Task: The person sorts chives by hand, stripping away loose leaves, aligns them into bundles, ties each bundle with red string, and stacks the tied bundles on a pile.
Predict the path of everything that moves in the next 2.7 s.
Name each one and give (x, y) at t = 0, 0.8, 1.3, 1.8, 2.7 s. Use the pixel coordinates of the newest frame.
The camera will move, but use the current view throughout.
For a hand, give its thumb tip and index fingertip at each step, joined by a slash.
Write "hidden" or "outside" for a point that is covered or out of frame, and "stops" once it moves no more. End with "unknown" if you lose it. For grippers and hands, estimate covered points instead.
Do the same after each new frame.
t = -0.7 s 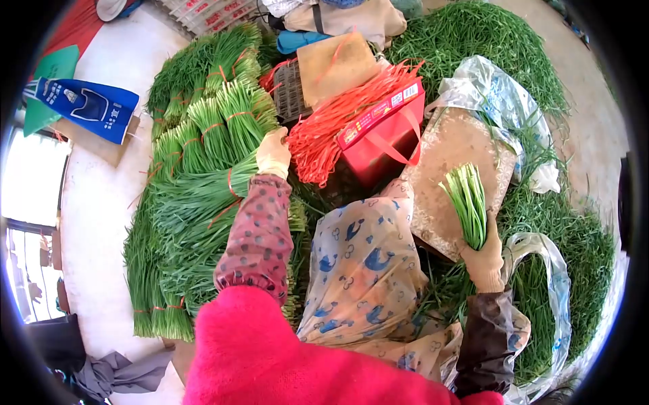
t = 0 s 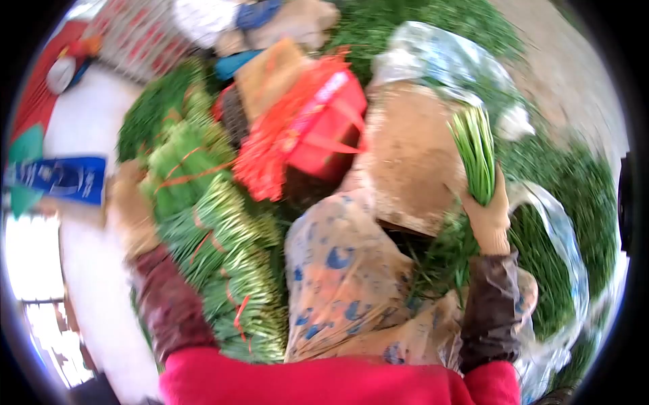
bunch of green chives: (480, 182) (493, 177) (441, 163) (466, 164) (466, 164)
piece of red string: (188, 178) (416, 182) (404, 128) (441, 193) (441, 193)
left hand: (135, 178)/(139, 161) (417, 113)/(417, 114) (404, 114)/(409, 115) (475, 144)/(488, 138) (498, 231)/(497, 231)
right hand: (465, 190)/(495, 162) (499, 168)/(493, 146) (419, 157)/(416, 140) (533, 227)/(534, 214) (489, 216)/(489, 219)

